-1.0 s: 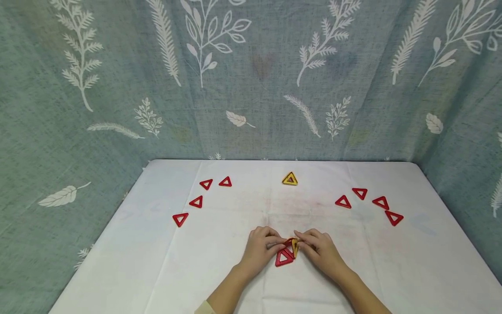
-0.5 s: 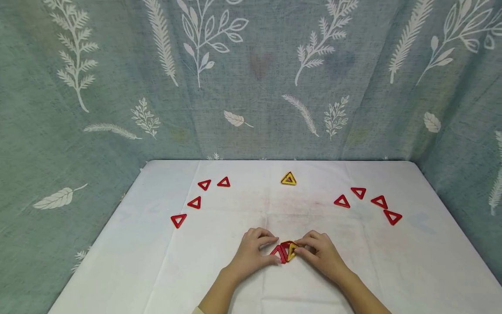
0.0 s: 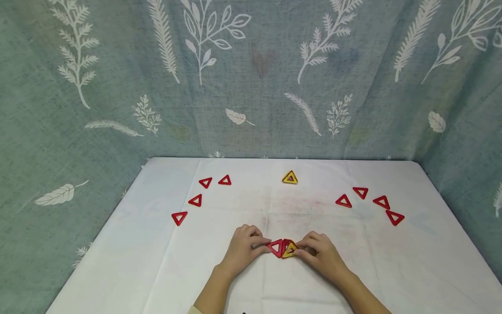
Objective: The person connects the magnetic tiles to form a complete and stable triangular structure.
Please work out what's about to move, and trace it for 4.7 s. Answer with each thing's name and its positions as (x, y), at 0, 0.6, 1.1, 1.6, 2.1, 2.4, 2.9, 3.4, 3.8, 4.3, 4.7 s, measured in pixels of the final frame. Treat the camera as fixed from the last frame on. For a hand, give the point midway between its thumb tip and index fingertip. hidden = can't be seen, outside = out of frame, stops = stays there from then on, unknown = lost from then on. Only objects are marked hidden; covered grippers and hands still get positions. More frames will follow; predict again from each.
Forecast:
yellow and red magnetic tile pyramid: (285, 249) (284, 247) (284, 248) (285, 248) (287, 248) (286, 247) (286, 247) (286, 247) (286, 237) (287, 221) (287, 210)
left hand: (262, 246) (261, 246) (260, 243) (269, 243) (273, 246) (273, 248) (273, 247) (273, 246) (272, 238) (274, 222) (273, 211)
right hand: (285, 250) (285, 252) (284, 252) (285, 252) (284, 251) (283, 249) (281, 246) (282, 246) (281, 239) (281, 222) (281, 212)

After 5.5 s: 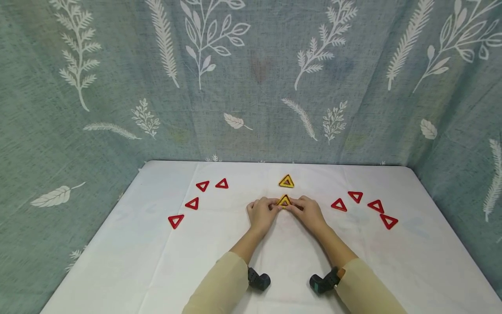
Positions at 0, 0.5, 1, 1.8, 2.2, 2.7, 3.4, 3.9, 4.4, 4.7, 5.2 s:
left hand: (271, 203) (272, 196) (271, 197) (242, 212) (228, 219) (203, 237) (159, 242) (158, 226) (162, 221) (164, 220) (167, 222)
right hand: (278, 202) (280, 195) (282, 196) (293, 208) (305, 214) (320, 222) (333, 219) (331, 212) (327, 203) (327, 204) (325, 207)

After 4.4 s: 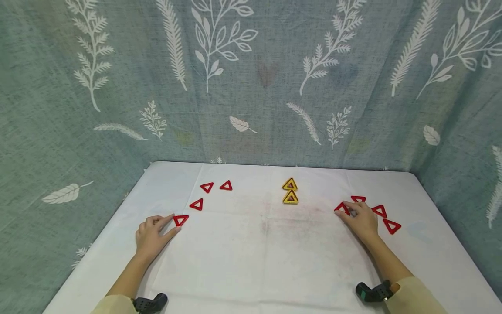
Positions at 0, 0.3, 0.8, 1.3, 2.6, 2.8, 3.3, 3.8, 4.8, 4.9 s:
red triangular magnetic tile: (180, 220) (182, 220) (184, 223) (187, 225) (201, 228) (205, 230) (222, 232) (244, 238) (270, 243) (272, 244)
red triangular magnetic tile: (342, 208) (342, 210) (340, 213) (335, 219) (328, 229) (327, 230) (322, 235) (314, 238) (299, 245) (297, 245)
left hand: (167, 220) (169, 220) (172, 222) (174, 224) (191, 226) (195, 228) (213, 230) (234, 234) (260, 242) (262, 242)
right hand: (331, 207) (330, 207) (328, 210) (322, 217) (316, 226) (315, 228) (308, 233) unknown

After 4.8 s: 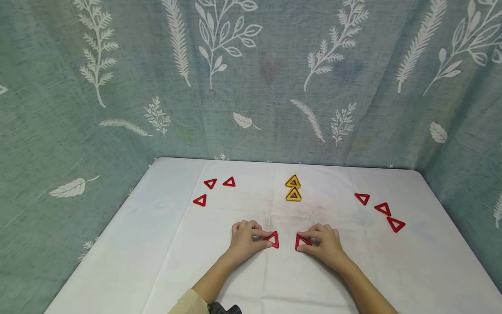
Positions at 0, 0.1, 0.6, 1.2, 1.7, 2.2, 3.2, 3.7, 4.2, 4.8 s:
red triangular magnetic tile: (273, 240) (275, 240) (283, 241) stops
red triangular magnetic tile: (396, 224) (396, 224) (396, 224) (396, 224) (396, 224) (396, 224) (396, 224) (395, 223) (383, 230) (363, 234)
left hand: (262, 238) (264, 239) (272, 239) (273, 239) (273, 239) (281, 239) (280, 238) stops
right hand: (288, 240) (286, 241) (283, 240) (283, 240) (301, 231) (336, 231) (388, 225) (389, 225) (375, 229) (354, 233)

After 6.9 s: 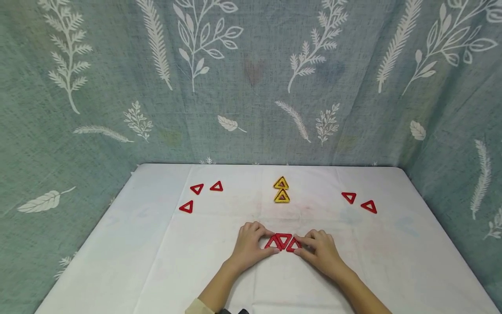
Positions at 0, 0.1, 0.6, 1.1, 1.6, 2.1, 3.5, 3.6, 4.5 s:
red triangular magnetic tile: (295, 245) (294, 246) (293, 246) (292, 248) (293, 251) (292, 254) (288, 259) (288, 257) (286, 261)
red triangular magnetic tile: (369, 206) (369, 206) (369, 206) (369, 206) (369, 206) (369, 206) (370, 206) (370, 207) (364, 219)
right hand: (285, 243) (285, 243) (284, 244) (293, 242) (312, 234) (335, 228) (358, 205) (358, 205) (352, 217)

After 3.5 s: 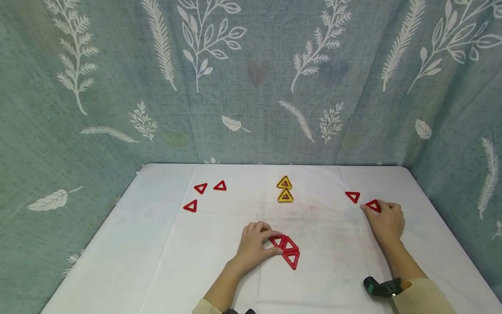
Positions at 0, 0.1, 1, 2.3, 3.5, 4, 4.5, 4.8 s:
red triangular magnetic tile: (374, 206) (374, 206) (369, 219) (335, 233) (299, 244) (298, 243) stops
right hand: (362, 205) (362, 205) (356, 217) (322, 234) (285, 245) (286, 242) (294, 237) (294, 240)

